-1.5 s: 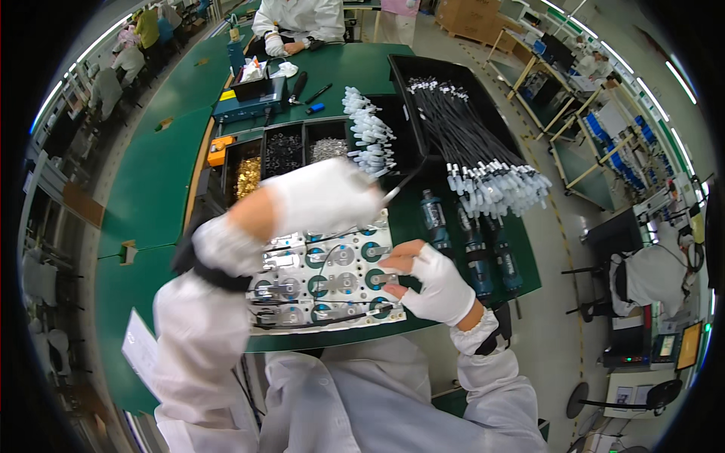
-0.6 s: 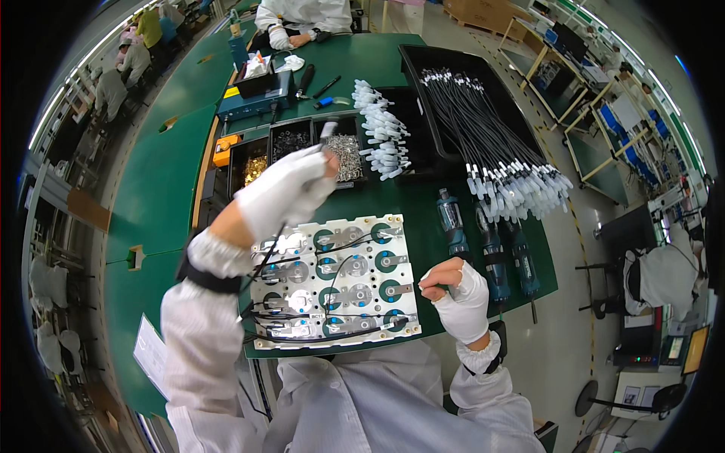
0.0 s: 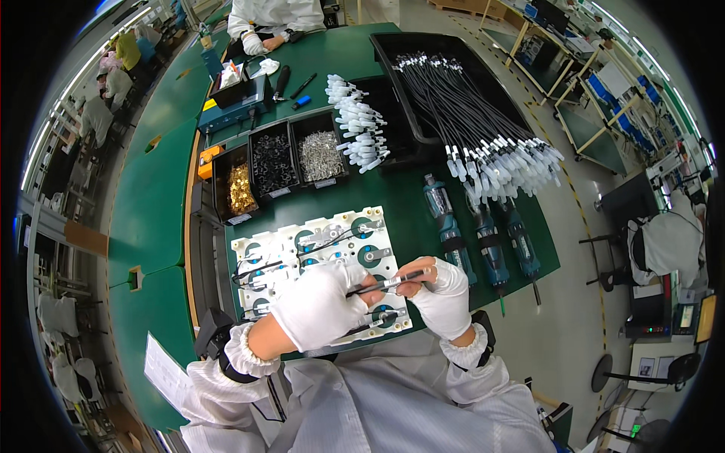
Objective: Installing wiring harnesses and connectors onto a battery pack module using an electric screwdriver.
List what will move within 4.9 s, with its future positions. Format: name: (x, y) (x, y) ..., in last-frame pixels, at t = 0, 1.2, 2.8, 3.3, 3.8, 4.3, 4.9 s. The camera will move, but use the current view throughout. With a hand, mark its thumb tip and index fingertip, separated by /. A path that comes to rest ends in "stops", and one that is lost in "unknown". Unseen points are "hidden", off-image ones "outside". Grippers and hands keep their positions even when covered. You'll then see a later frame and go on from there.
black cable with white labels: (368, 289) (256, 308) (279, 306) (290, 304) stops
teal electric screwdriver: (447, 229) (447, 229) (447, 229) (447, 229) (447, 229) (508, 251) (529, 324)
left hand: (374, 298)/(368, 289) (348, 286)/(360, 279) (380, 294)/(370, 293) (384, 294)/(377, 292) stops
right hand: (395, 287)/(399, 278) (402, 285)/(395, 275) (419, 286)/(407, 281) (418, 283)/(403, 281) (437, 252)/(453, 230) (467, 330)/(471, 284) (514, 369)/(443, 302)

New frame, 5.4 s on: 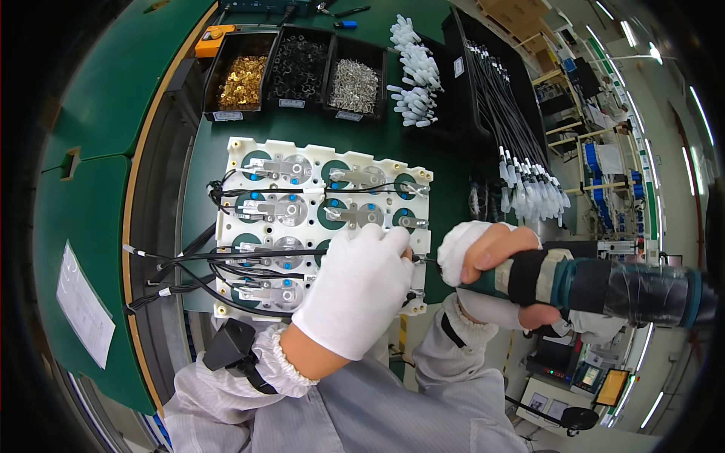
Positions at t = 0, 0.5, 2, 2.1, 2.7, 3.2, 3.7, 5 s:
black cable with white labels: (278, 254) (278, 251) (257, 253) (261, 253) (298, 256) stops
teal electric screwdriver: (589, 285) (602, 333) (530, 281) (501, 273) (427, 238) (450, 213) stops
left hand: (396, 271)/(394, 263) (403, 288)/(402, 279) (365, 266)/(371, 261) (367, 265)/(374, 261) (90, 295)/(87, 279) unknown
right hand: (560, 339)/(489, 263) (570, 383)/(510, 302) (466, 325)/(468, 295) (453, 319)/(456, 298) (421, 272)/(432, 265) (415, 260)/(438, 228) (408, 241)/(416, 221) (410, 236)/(415, 226)

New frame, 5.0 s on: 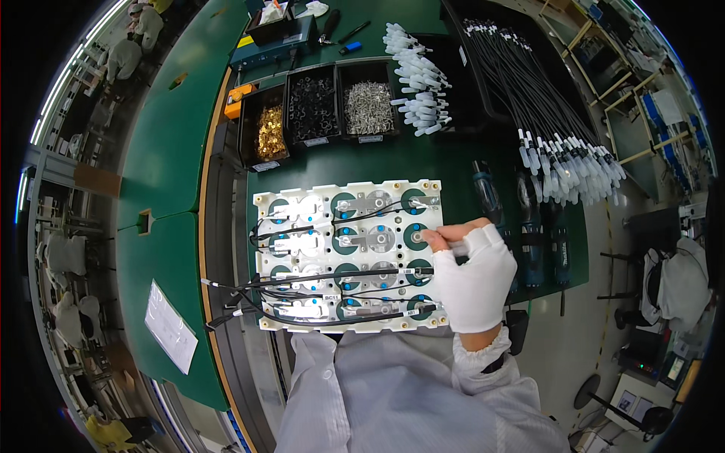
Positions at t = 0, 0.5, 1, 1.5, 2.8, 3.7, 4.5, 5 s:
black cable with white labels: hidden hidden (291, 373) (289, 311) (314, 322) (314, 328) (313, 331) (316, 344)
left hand: (146, 370)/(147, 363) (116, 404)/(113, 394) (290, 379)/(277, 373) (231, 158)/(246, 167) (412, 222)/(402, 214) (394, 231)/(400, 224) (397, 237)/(403, 226) (403, 245)/(415, 233)
right hand: (437, 247)/(440, 236) (440, 240)/(440, 230) (306, 412)/(308, 409) (358, 407)/(366, 399) (436, 230)/(431, 220) (450, 228)/(444, 215) (453, 233)/(442, 225) (459, 235)/(451, 234)

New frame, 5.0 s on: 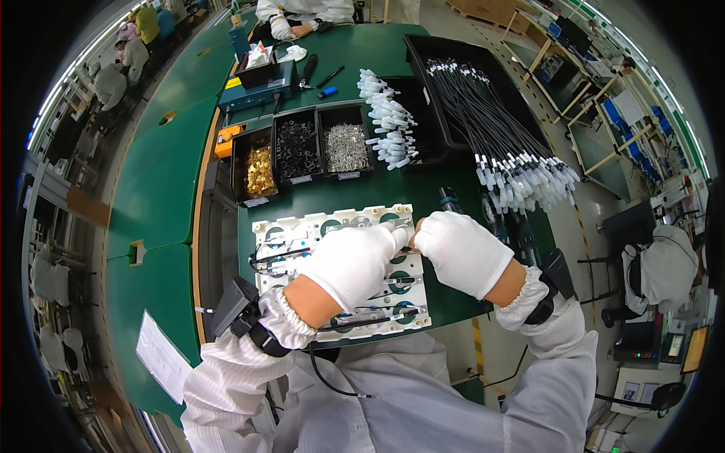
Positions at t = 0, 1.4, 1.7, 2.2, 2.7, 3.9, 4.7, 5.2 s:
black cable with white labels: (312, 357) (300, 267) stops
black cable with white labels: hidden hidden hidden hidden hidden (392, 224) (381, 221) (387, 209)
left hand: (383, 260)/(392, 249) (44, 327)/(38, 313) (48, 317)/(44, 304) unknown
right hand: (431, 248)/(424, 248) (402, 234)/(424, 232) (408, 224)/(412, 219) (410, 225)/(407, 216) (425, 224)/(428, 222) (414, 227)/(413, 219) (415, 228)/(417, 216) (410, 226)/(411, 216)

